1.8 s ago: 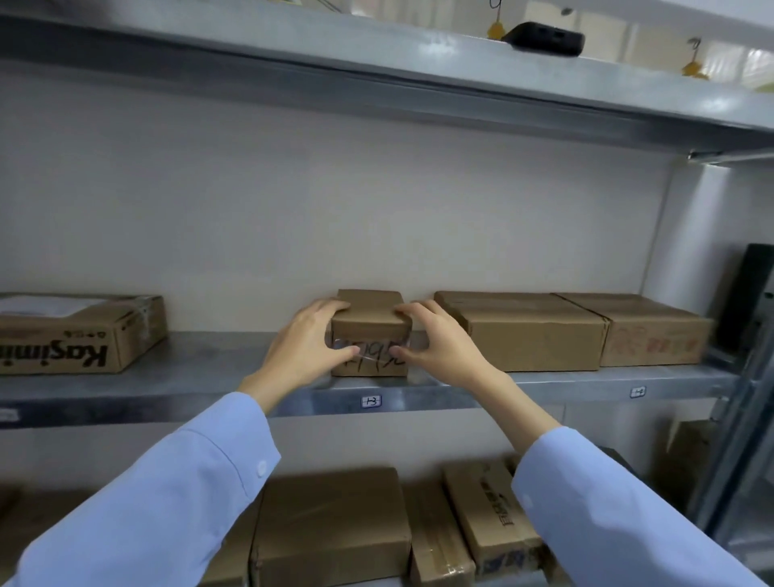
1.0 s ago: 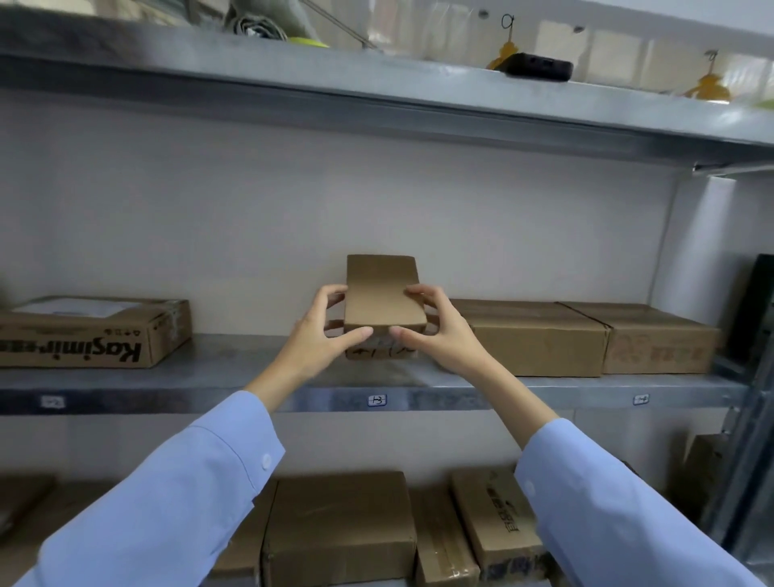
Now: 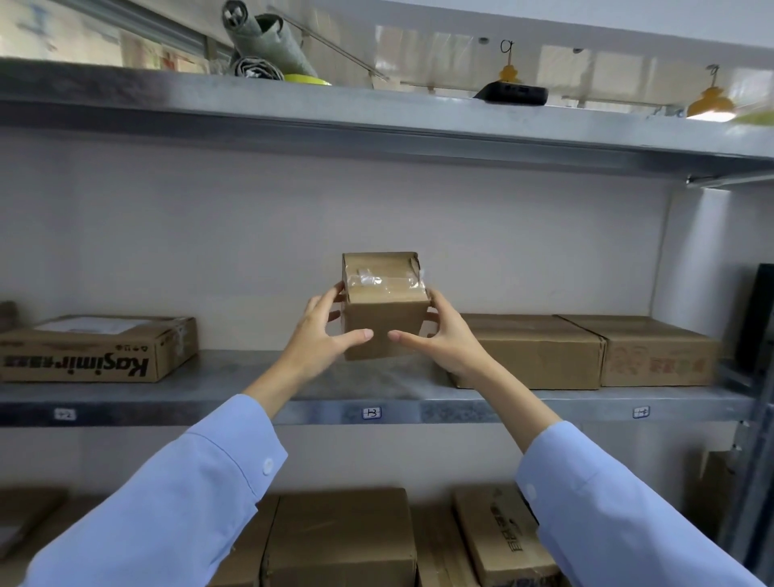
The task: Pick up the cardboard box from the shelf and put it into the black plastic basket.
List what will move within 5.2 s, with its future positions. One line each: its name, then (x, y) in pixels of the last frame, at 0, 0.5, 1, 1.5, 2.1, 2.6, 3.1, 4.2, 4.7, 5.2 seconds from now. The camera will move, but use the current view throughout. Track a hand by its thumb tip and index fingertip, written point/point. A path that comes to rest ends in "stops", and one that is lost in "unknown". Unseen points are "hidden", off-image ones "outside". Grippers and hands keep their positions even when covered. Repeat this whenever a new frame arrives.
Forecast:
small cardboard box with white label: (383, 304) (383, 298) (385, 276) (383, 276) (368, 347) stops
cardboard box with blue note and red sticker: (530, 351) (530, 351) (530, 351) (530, 351) (530, 351) (530, 351) (530, 351) (516, 351) (520, 344) (537, 299)
left hand: (374, 327)/(347, 281) (371, 316)/(338, 275) (375, 317)/(345, 273) (368, 314)/(341, 271) (358, 352)/(346, 327) (351, 331)/(333, 302) (458, 337)/(436, 293) (465, 363)/(441, 326) (467, 358)/(444, 320) (467, 309)/(448, 292)
right hand: (389, 333)/(410, 287) (389, 335)/(422, 278) (395, 312)/(417, 269) (394, 308)/(418, 266) (381, 333)/(394, 319) (404, 323)/(418, 307) (506, 347)/(521, 304) (546, 362)/(551, 325) (552, 356)/(557, 321) (579, 310)/(582, 297)

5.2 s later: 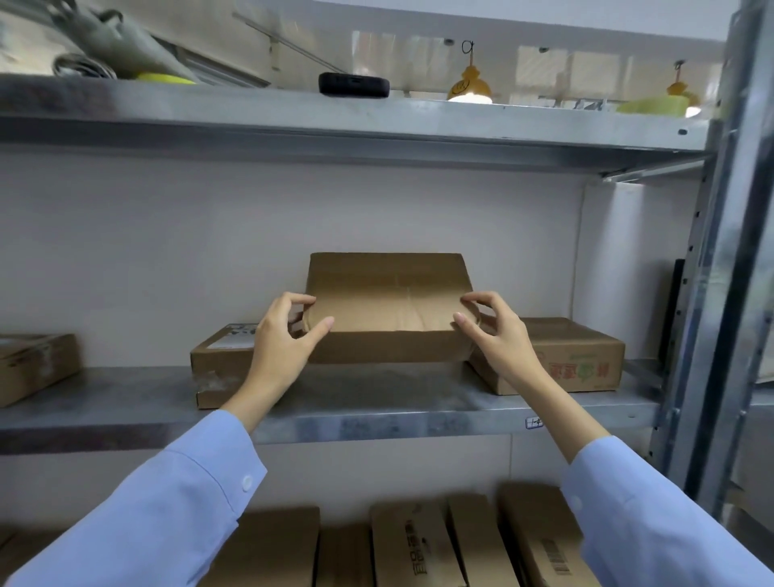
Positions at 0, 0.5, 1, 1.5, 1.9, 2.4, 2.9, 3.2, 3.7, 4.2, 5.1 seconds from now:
cardboard box with blue note and red sticker: (389, 306) (396, 297) (399, 288) (398, 292) (393, 280) (401, 292) (394, 304) (389, 303) (388, 302) (376, 294) (388, 304)
left hand: (331, 319)/(315, 300) (333, 332)/(301, 273) (344, 330)/(315, 280) (340, 328)/(305, 275) (341, 328)/(311, 277) (325, 348)/(316, 290) (332, 378)/(296, 277) (329, 372)/(299, 284) (329, 366)/(318, 291) (345, 357)/(316, 306) (341, 364)/(333, 320)
right hand: (456, 316)/(462, 301) (454, 333)/(486, 270) (453, 322)/(482, 279) (448, 328)/(486, 275) (445, 326)/(480, 270) (456, 329)/(491, 281) (449, 346)/(483, 283) (448, 337)/(479, 272) (444, 333)/(493, 262) (423, 375)/(441, 294) (440, 373)/(448, 301)

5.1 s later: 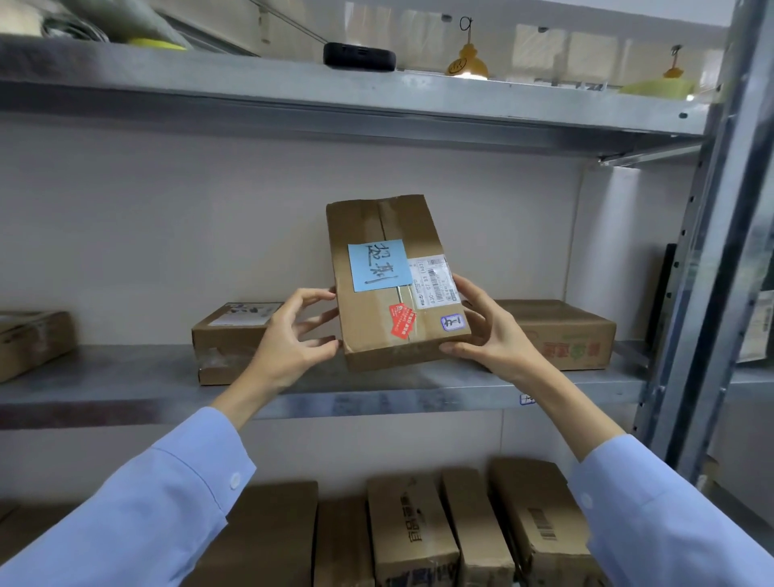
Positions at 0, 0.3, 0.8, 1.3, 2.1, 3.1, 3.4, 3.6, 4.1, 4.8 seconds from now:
cardboard box with blue note and red sticker: (394, 281) (404, 286) (405, 314) (402, 303) (397, 287) (407, 358) (470, 487) outside hidden hidden
left hand: (344, 341)/(336, 298) (364, 349)/(343, 284) (348, 325)/(321, 260) (337, 311)/(304, 258) (336, 333)/(306, 283) (333, 428)/(295, 350) (361, 577)/(335, 456) outside unknown
right hand: (441, 350)/(449, 281) (441, 350)/(458, 274) (461, 375)/(467, 294) (487, 342)/(502, 289) (490, 336)/(495, 266) (473, 467)/(514, 356) outside/(645, 545) outside unknown

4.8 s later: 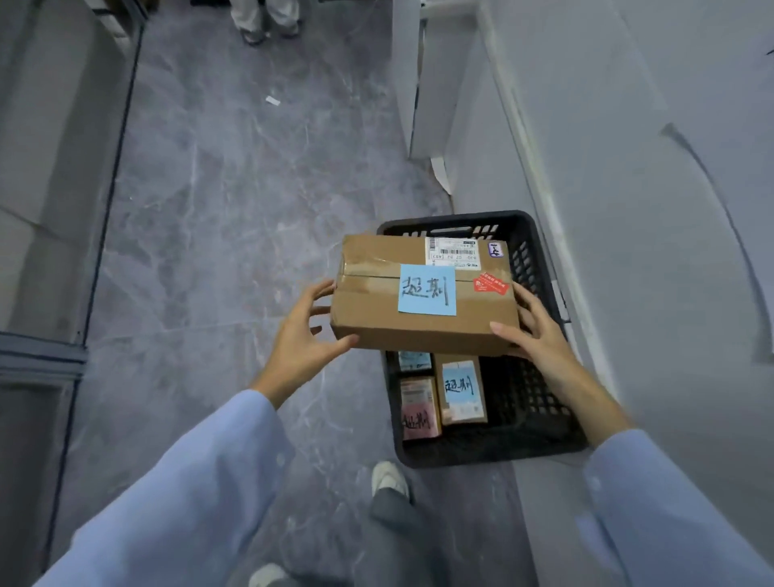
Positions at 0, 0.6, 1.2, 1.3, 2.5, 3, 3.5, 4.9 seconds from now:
cardboard box with blue note and red sticker: (424, 293) (452, 284) (441, 285) (440, 283) hidden hidden hidden hidden
left hand: (360, 335)/(336, 281) (366, 301)/(356, 262) (355, 306)/(345, 271) (348, 303)/(336, 269) unknown
right hand: (487, 325)/(507, 279) (491, 301)/(510, 274) (472, 305)/(487, 284) (464, 303)/(480, 277) unknown

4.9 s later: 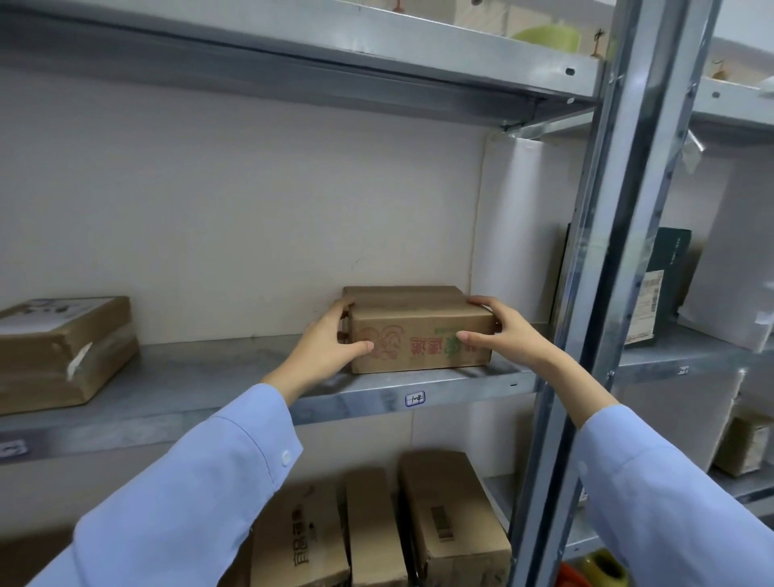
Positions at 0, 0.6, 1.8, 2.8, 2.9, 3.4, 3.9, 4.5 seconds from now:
cardboard box with red and green print: (417, 328) (413, 298) (407, 280) (401, 250) (403, 247) (431, 298) (436, 325) (432, 328)
left hand: (372, 343)/(357, 297) (360, 310)/(349, 284) (357, 304)/(331, 260) (357, 310)/(323, 269) (359, 311)/(324, 265) (388, 311)/(367, 283) (398, 334)/(385, 305) (395, 338)/(381, 306)
right hand: (459, 335)/(466, 300) (472, 301)/(476, 279) (456, 295)/(480, 256) (458, 295)/(481, 246) (459, 296)/(485, 245) (491, 293)/(505, 272) (491, 311)/(500, 300) (485, 345)/(505, 311)

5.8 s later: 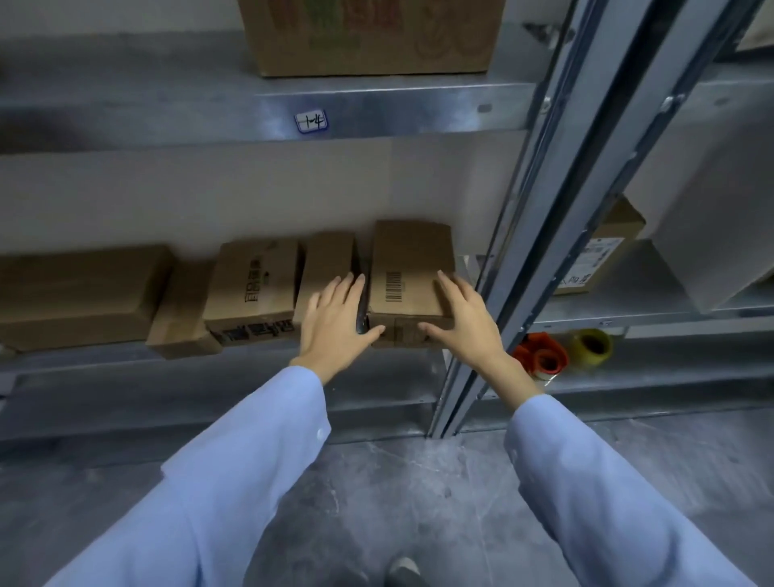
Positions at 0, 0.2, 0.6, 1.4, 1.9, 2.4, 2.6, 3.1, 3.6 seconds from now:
cardboard box with printed barcode: (410, 281) (410, 281) (411, 279) (403, 267) (400, 263) (410, 274) (414, 267) (413, 251) (411, 255)
left hand: (384, 320)/(359, 269) (389, 318)/(367, 266) (395, 317)/(372, 264) (380, 296)/(359, 248) (377, 325)/(339, 249) (386, 320)/(348, 254) (384, 311)/(347, 247) (374, 306)/(344, 239) (364, 305)/(347, 238)
right hand: (420, 323)/(442, 269) (420, 327)/(444, 273) (417, 325)/(443, 270) (419, 300)/(443, 260) (420, 318)/(458, 244) (422, 308)/(469, 253) (424, 302)/(481, 247) (421, 307)/(476, 250) (423, 309)/(466, 240)

